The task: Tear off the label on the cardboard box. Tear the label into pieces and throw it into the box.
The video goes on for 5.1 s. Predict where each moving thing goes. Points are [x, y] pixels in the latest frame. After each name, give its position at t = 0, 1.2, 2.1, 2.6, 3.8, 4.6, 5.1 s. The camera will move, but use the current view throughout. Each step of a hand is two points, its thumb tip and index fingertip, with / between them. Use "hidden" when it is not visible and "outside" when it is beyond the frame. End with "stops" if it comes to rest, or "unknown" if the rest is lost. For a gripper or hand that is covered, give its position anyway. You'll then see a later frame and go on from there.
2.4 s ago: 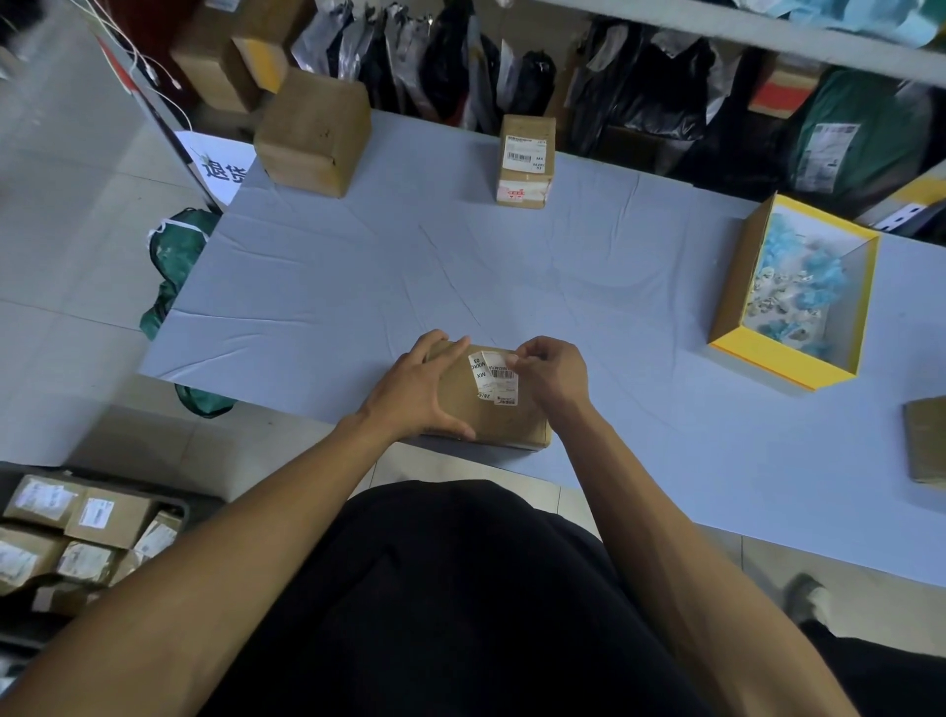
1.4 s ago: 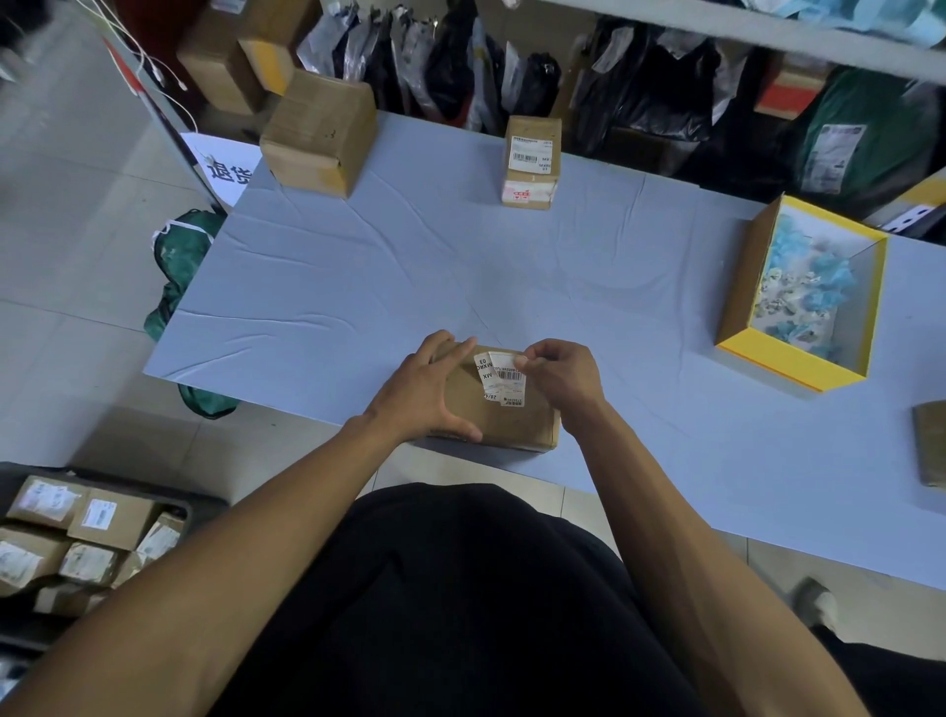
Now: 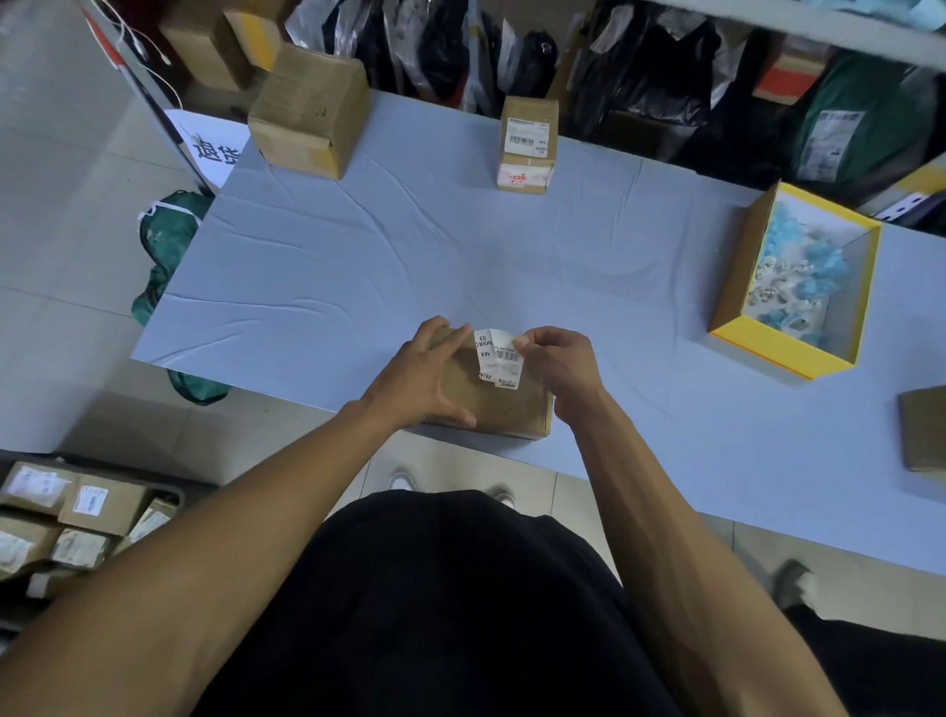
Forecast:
white barcode label with uneven edges: [500, 359] [521, 268] [519, 281] [500, 289] [561, 142] [587, 130] hidden
left hand: [476, 422]/[465, 322] [473, 348]/[452, 330] [472, 314]/[461, 336] [473, 330]/[460, 303] [547, 158]/[549, 143] [575, 145]/[581, 135] [619, 149]/[623, 134]
right hand: [517, 340]/[519, 349] [496, 344]/[532, 274] [519, 335]/[532, 292] [509, 350]/[516, 300] [552, 179]/[562, 131] [589, 144]/[601, 149] [641, 156]/[641, 156]

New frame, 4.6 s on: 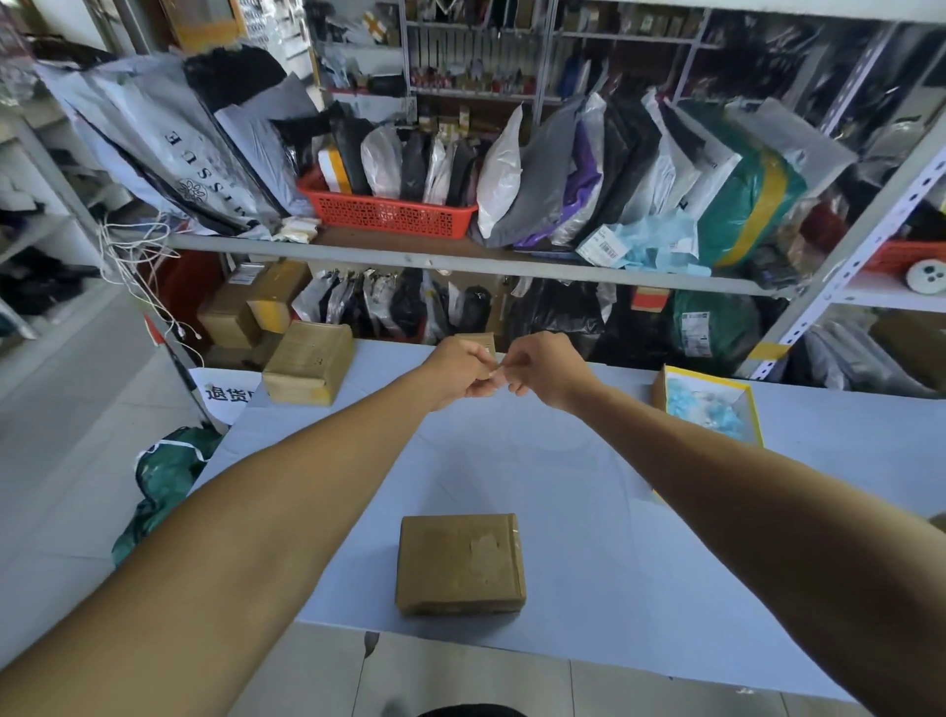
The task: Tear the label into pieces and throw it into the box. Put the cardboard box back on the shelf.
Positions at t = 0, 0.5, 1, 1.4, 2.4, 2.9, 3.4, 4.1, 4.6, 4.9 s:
wide brown cardboard box: [460, 563] [460, 563] [460, 563] [460, 563] [460, 563] [460, 563] [465, 559] [399, 424] [395, 346] [393, 349]
left hand: [495, 377]/[497, 371] [523, 376]/[522, 368] [559, 385]/[548, 376] [644, 406]/[651, 404] [742, 408]/[742, 415] [572, 491]/[537, 446] [469, 644]/[412, 550] [388, 466]/[365, 417] [382, 367]/[365, 329] [371, 369]/[366, 331]
right hand: [502, 377]/[510, 378] [536, 379]/[536, 380] [563, 385]/[563, 395] [685, 408]/[678, 380] [773, 423]/[759, 422] [607, 463]/[594, 438] [493, 637]/[495, 530] [433, 441]/[437, 377] [405, 358]/[423, 316] [410, 363]/[419, 330]

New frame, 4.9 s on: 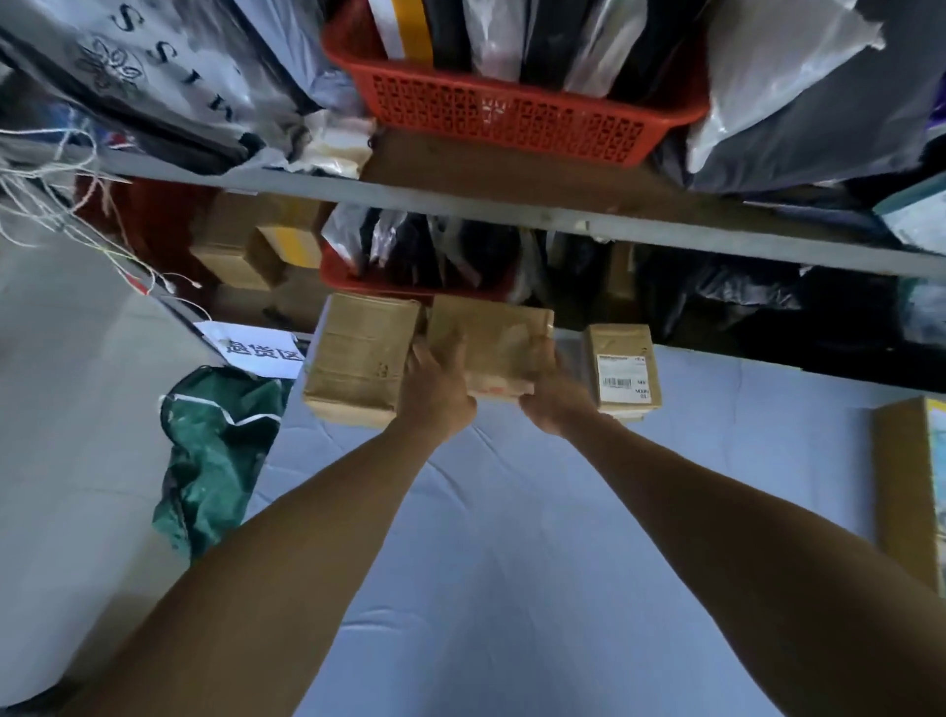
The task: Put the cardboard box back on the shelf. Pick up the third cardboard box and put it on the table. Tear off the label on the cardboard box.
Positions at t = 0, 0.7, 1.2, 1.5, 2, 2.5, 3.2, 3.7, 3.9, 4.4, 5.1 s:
small narrow cardboard box: [622, 370] [623, 391] [661, 709] outside outside outside outside outside outside outside outside
white rectangular barcode label: [622, 378] [632, 408] outside outside outside outside outside outside outside outside outside
left hand: [465, 397]/[454, 330] [640, 445]/[615, 362] outside/[636, 675] outside outside outside outside outside outside outside outside
right hand: [529, 393]/[539, 331] [635, 433]/[652, 374] outside outside outside outside outside outside outside outside outside

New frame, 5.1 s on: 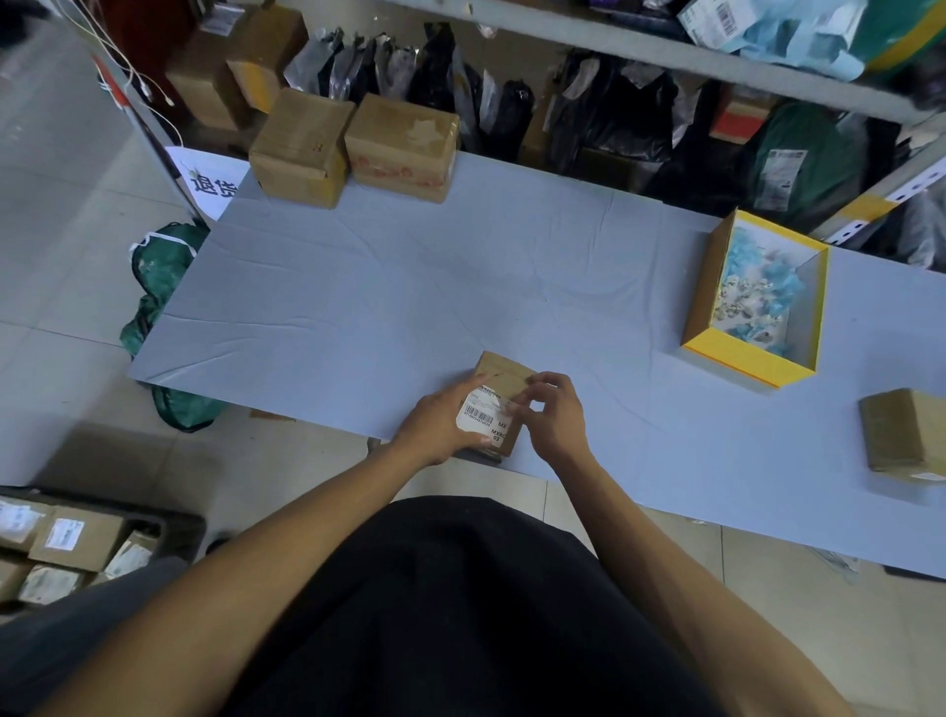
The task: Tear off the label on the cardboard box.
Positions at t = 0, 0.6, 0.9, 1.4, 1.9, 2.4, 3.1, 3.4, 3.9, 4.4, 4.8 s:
small narrow cardboard box: [494, 405] [495, 405] [495, 405] [494, 397] [491, 403] [503, 412] [499, 409] [500, 409] [517, 407] [520, 390] [517, 395]
white rectangular barcode label: [482, 414] [483, 414] [481, 415] [477, 401] [482, 400] [504, 387] [504, 385] [509, 386] [507, 386] [505, 396] [515, 398]
small triangular white label scrap: hidden [515, 403] [517, 393] [520, 324] [505, 325] [528, 336] [536, 332] [553, 343] [583, 345] [582, 340] [544, 338]
left hand: [491, 438]/[482, 371] [491, 440]/[484, 372] [492, 440]/[486, 372] [489, 425]/[477, 362] [463, 385]/[446, 383] [470, 387]/[475, 363] [487, 393]/[483, 362] [480, 398]/[514, 362] [507, 404]/[504, 353] [495, 422]/[484, 383] [506, 411]/[499, 368]
right hand: [508, 404]/[518, 408] [508, 405]/[514, 411] [519, 390]/[525, 403] [490, 421]/[519, 338] [493, 424]/[515, 333] [496, 411]/[532, 343] [505, 406]/[539, 339] [506, 406]/[551, 350] [525, 387]/[574, 352] [540, 382]/[580, 346] [504, 418]/[547, 348]

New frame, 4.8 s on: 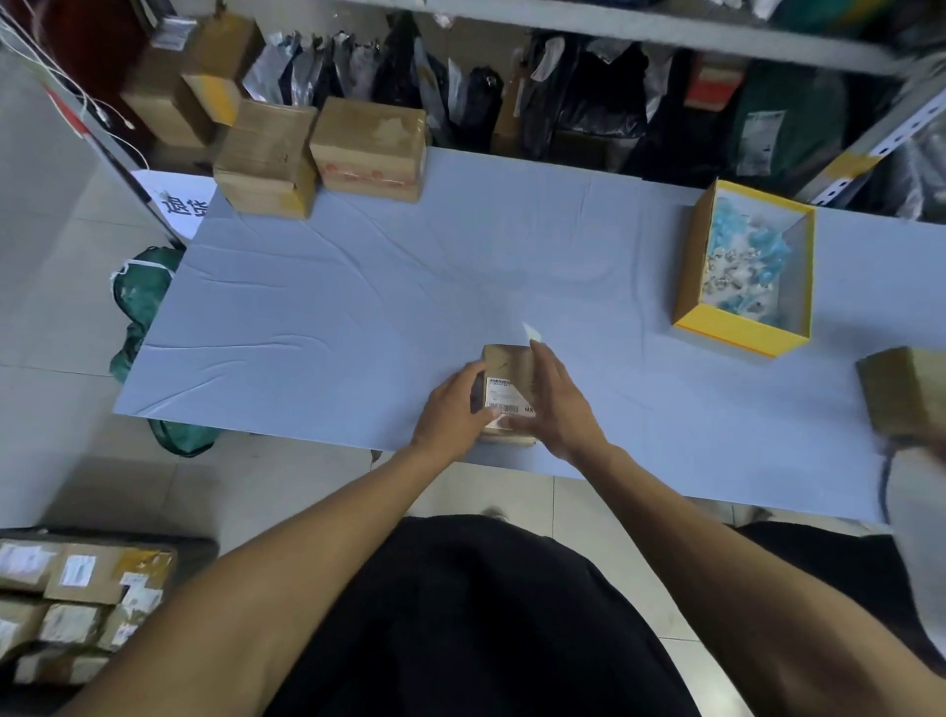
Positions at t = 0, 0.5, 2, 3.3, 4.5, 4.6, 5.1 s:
left hand: [499, 411]/[488, 367] [496, 410]/[493, 378] [484, 378]/[489, 381] [496, 396]/[492, 385] [494, 393]/[494, 394] stops
right hand: [497, 418]/[535, 342] [499, 421]/[536, 341] [504, 423]/[537, 345] [501, 421]/[538, 339] [506, 439]/[541, 343] stops

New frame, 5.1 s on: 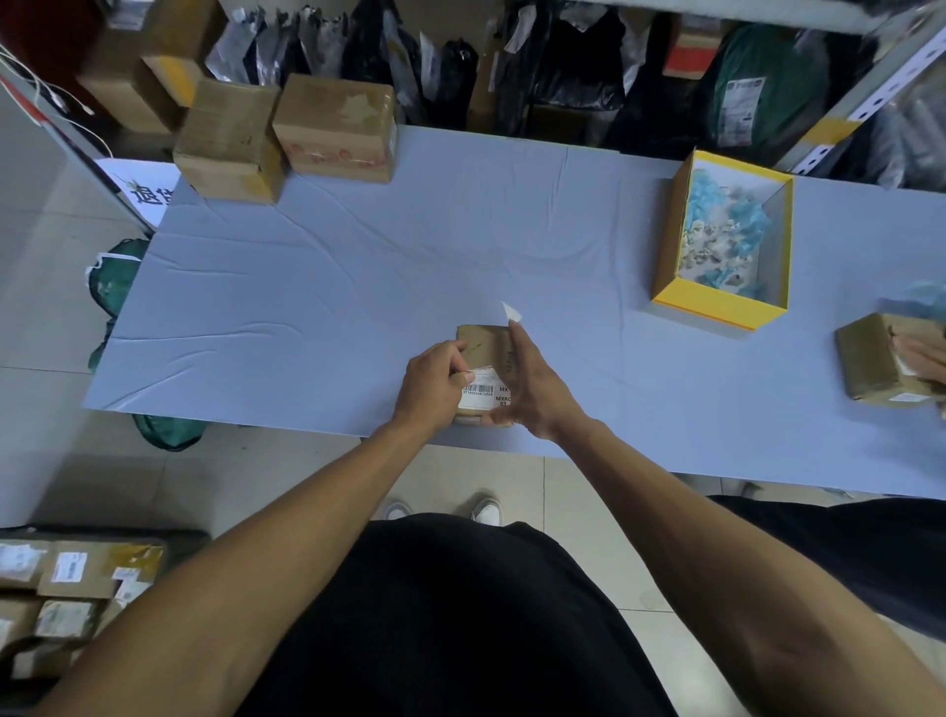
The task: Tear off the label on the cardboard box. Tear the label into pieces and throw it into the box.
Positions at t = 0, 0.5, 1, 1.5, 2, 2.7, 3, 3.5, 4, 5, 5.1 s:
white rectangular barcode label: [483, 389] [484, 389] [482, 390] [482, 391] [484, 390] [484, 390] [482, 390] [477, 371] [480, 287] [474, 291] [478, 282]
small triangular white label scrap: [511, 312] [510, 315] [507, 315] [506, 316] [505, 316] [505, 317] [506, 316] [508, 311] [499, 282] [519, 296] [521, 282]
left hand: [464, 376]/[461, 377] [463, 377]/[458, 379] [461, 376]/[459, 377] [462, 377]/[460, 378] [464, 375]/[460, 376] [463, 375]/[459, 377] [463, 375]/[456, 379] [454, 357]/[450, 358] [480, 404]/[471, 293] [485, 420]/[467, 303] [494, 395]/[467, 287]
right hand: [478, 420]/[511, 322] [478, 418]/[511, 322] [478, 421]/[508, 322] [478, 418]/[511, 323] [482, 417]/[509, 324] [483, 418]/[508, 323] [482, 417]/[507, 322] [476, 418]/[509, 314] [468, 397]/[502, 293] [486, 412]/[520, 307] [482, 383]/[525, 293]

